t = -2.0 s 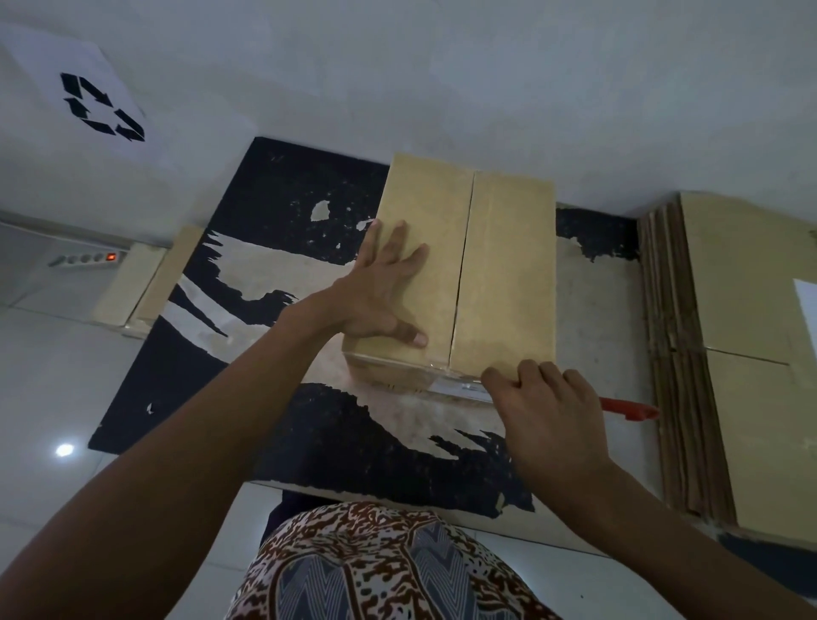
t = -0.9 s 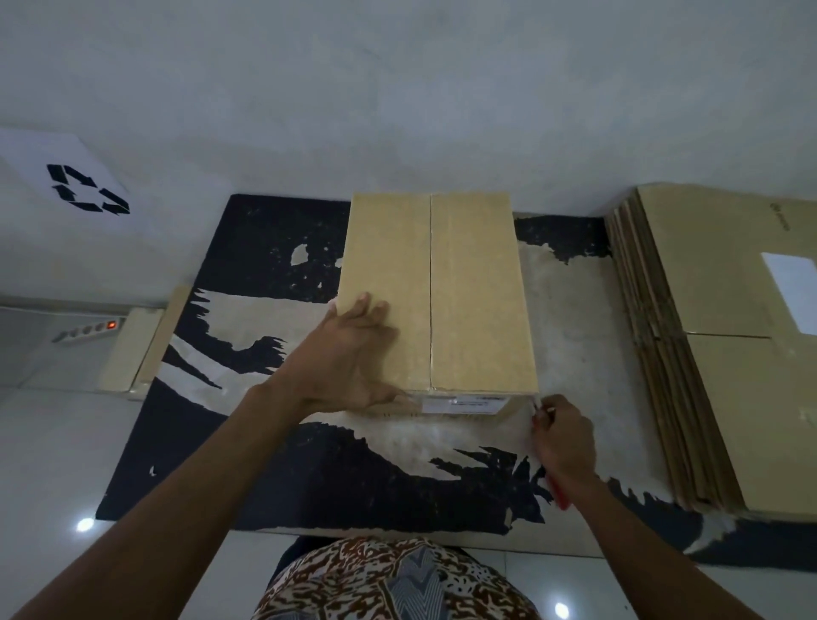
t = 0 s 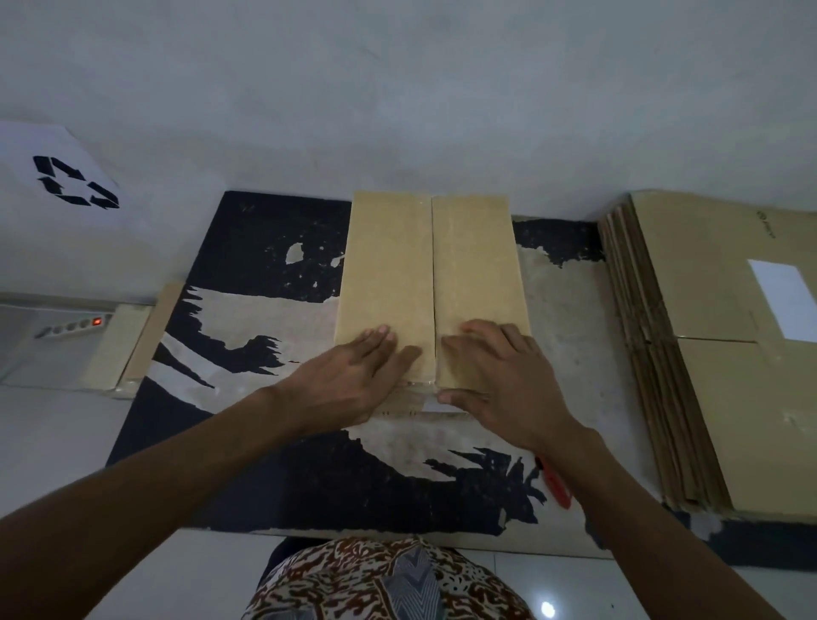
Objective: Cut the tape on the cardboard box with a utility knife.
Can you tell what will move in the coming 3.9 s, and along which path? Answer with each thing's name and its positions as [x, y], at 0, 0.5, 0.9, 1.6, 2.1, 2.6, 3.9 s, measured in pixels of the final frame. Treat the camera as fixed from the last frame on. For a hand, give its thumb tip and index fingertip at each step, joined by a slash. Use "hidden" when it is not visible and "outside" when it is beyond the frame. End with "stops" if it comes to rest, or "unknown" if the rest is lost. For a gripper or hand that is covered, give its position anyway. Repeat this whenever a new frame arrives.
brown cardboard box with white label: [433, 300] [430, 297] [433, 299] [394, 324] [389, 296] [357, 282] [375, 283]
red utility knife: [554, 483] [554, 483] [554, 483] [554, 483] [554, 483] hidden [458, 410]
left hand: [385, 373]/[408, 338] [363, 393]/[388, 341] [396, 389]/[398, 372] [293, 286]/[295, 234] [359, 341]/[294, 278] [373, 313]/[295, 274] [340, 376]/[334, 317]
right hand: [439, 391]/[450, 340] [428, 401]/[436, 354] [427, 393]/[428, 361] [509, 327]/[534, 321] [471, 335]/[500, 358] [499, 408]/[509, 386] [382, 382]/[401, 387]

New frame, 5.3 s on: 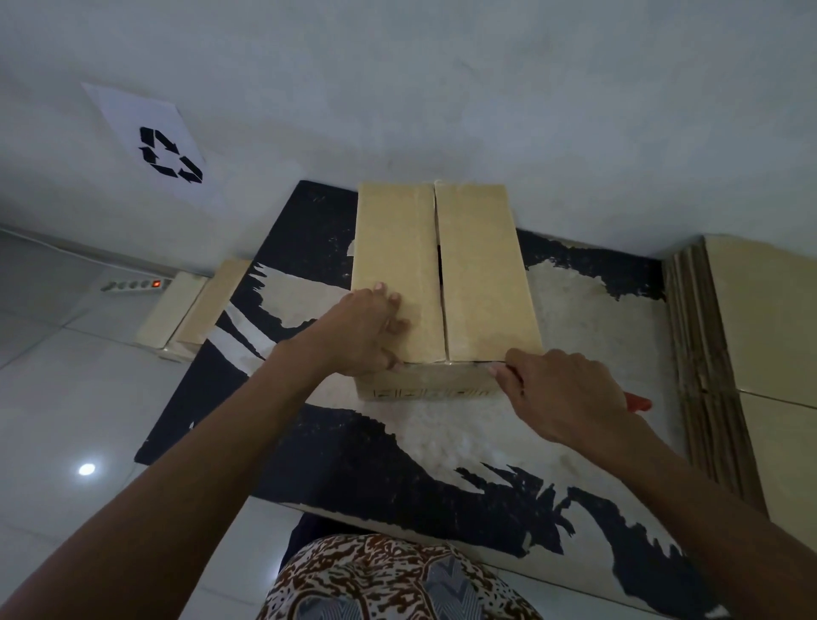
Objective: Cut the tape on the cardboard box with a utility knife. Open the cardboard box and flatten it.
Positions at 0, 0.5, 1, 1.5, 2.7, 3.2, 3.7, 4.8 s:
brown cardboard box with white label: [442, 288] [446, 287] [445, 284] [443, 276] [428, 291] [424, 303] [421, 330] [417, 313]
red utility knife: [632, 401] [577, 427] hidden hidden [563, 457] stops
left hand: [400, 368]/[401, 308] [417, 367]/[416, 315] [421, 361]/[410, 331] [366, 318]/[370, 263] [432, 235]/[424, 247] [440, 404]/[444, 373] [478, 387]/[471, 360] [461, 208]/[464, 206]
right hand: [495, 356]/[517, 372] [566, 419]/[568, 432] [537, 409]/[572, 395] [487, 332]/[503, 303] [562, 326]/[552, 348] [525, 327]/[532, 355] [515, 356]/[558, 311] [520, 358]/[560, 318]

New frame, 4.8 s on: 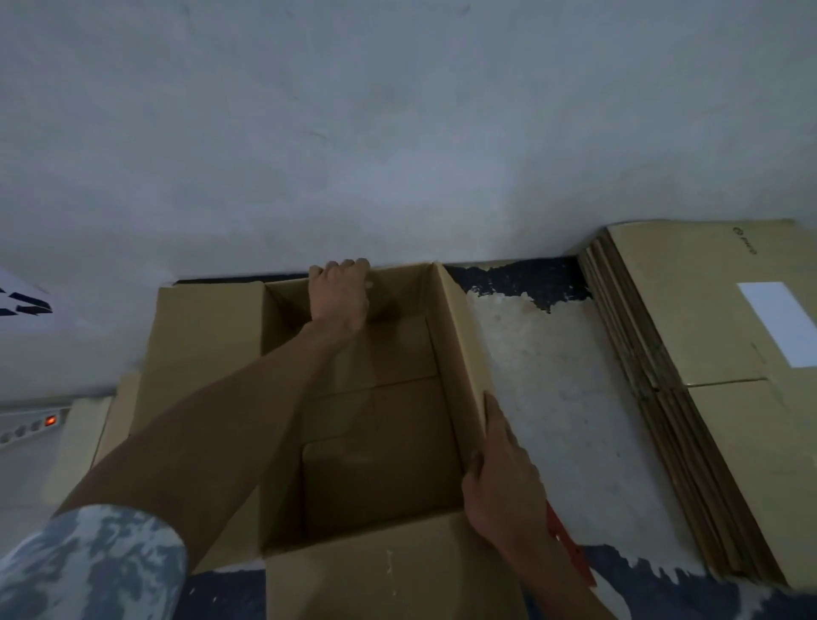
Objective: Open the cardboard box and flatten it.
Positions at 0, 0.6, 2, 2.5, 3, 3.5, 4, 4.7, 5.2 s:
brown cardboard box with white label: [345, 428] [360, 419] [259, 416] [263, 413] [287, 413] [308, 398] [276, 394] [295, 417] [311, 472]
left hand: [360, 282]/[363, 278] [482, 359]/[447, 360] [192, 413]/[232, 400] [192, 395]/[231, 391] [165, 385]/[223, 380] [117, 363]/[110, 349] [80, 386]/[72, 373] [166, 384]/[163, 392] [199, 440]/[189, 431]
right hand: [471, 448]/[500, 387] [529, 421]/[536, 416] [254, 463]/[266, 405] [324, 400]/[362, 341] [362, 471]/[386, 466] [409, 351]/[444, 332] [435, 351]/[436, 359] [409, 368]/[452, 344] [325, 502]/[344, 432]

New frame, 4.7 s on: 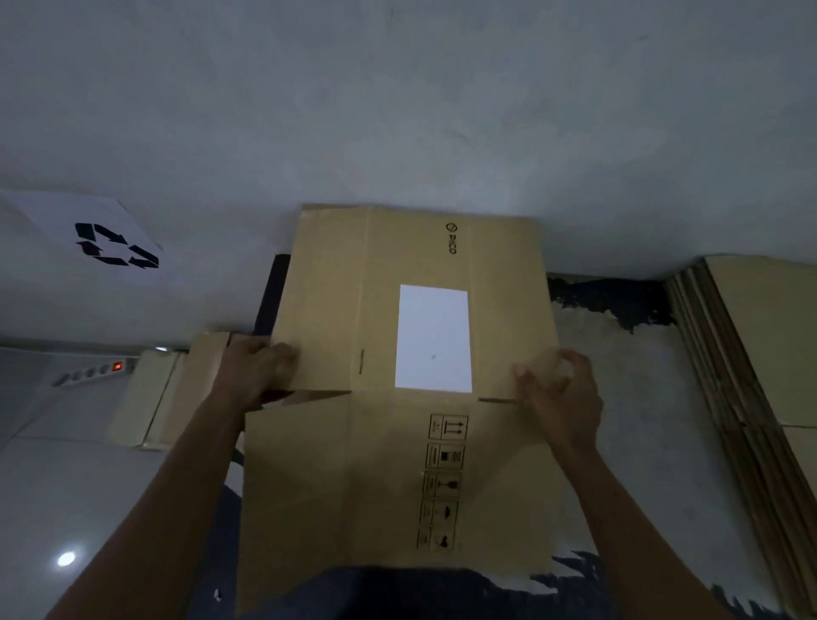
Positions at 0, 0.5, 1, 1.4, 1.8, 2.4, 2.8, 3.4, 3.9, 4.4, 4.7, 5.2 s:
brown cardboard box with white label: [408, 396] [400, 447] [401, 428] [404, 425] [402, 428] [397, 410] [399, 374] [402, 360] [397, 394] [404, 425] [395, 439] [433, 480]
left hand: [295, 349]/[291, 356] [301, 405]/[289, 395] [393, 453]/[376, 409] [392, 526]/[380, 484] [385, 524]/[382, 483] [384, 334]/[374, 305] [393, 308]/[380, 280] [374, 301]/[354, 272] [354, 292]/[348, 280] [323, 413]/[287, 406] [315, 410]/[299, 416] [324, 392]/[324, 389]
right hand: [520, 367]/[560, 350] [418, 479]/[437, 418] [412, 512]/[433, 466] [410, 529]/[432, 484] [422, 470]/[434, 462] [411, 387]/[432, 354] [419, 345]/[435, 323] [411, 299]/[424, 274] [460, 383]/[479, 352] [479, 397]/[522, 377] [493, 422]/[523, 424] [582, 457]/[573, 464]

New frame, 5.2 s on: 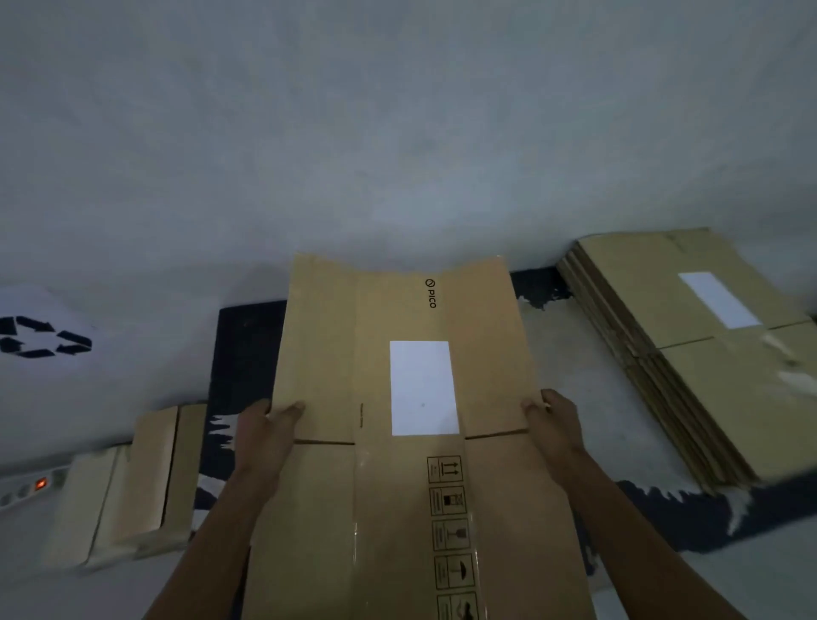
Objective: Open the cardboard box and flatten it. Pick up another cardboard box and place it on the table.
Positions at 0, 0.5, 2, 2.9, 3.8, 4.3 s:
brown cardboard box with white label: [411, 441] [754, 508] [790, 305] outside [790, 358] hidden
left hand: [300, 404]/[299, 403] [519, 407]/[535, 418] [665, 321]/[645, 322] [684, 322]/[645, 317] outside outside
right hand: [528, 405]/[522, 411] outside [812, 311]/[798, 298] [777, 307]/[776, 272] [614, 569]/[575, 526] outside

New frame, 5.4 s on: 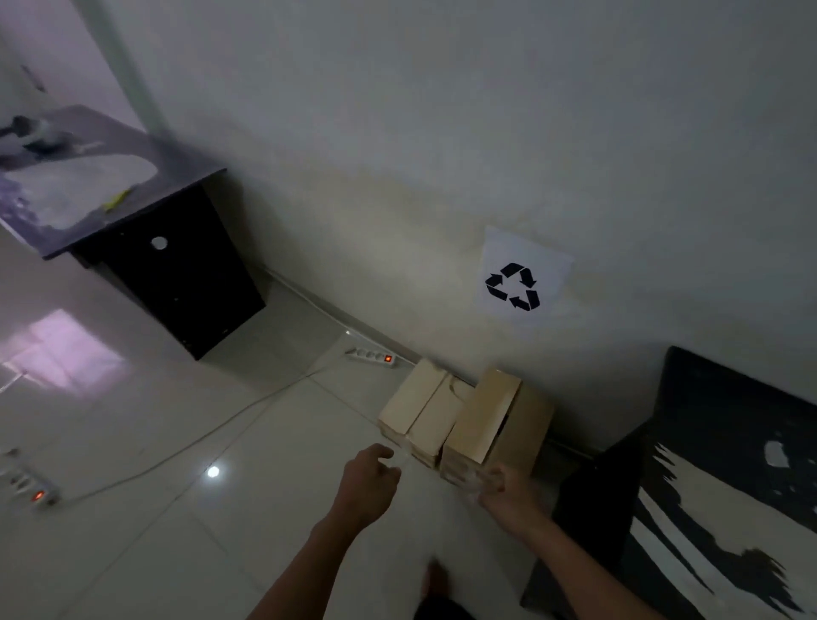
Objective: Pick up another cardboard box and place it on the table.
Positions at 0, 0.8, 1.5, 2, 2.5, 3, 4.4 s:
small pale cardboard box: [425, 409] [425, 409] [425, 409] [424, 406] [414, 398] [402, 340] outside
left hand: [395, 466]/[391, 452] [392, 392]/[393, 389] [382, 414]/[382, 409] [403, 412]/[396, 407] [393, 402]/[393, 402] [361, 320]/[367, 337] outside
right hand: [475, 501]/[481, 473] [438, 427]/[449, 425] [412, 430]/[424, 429] [428, 429]/[441, 442] [422, 423]/[432, 432] [413, 378]/[422, 383] outside

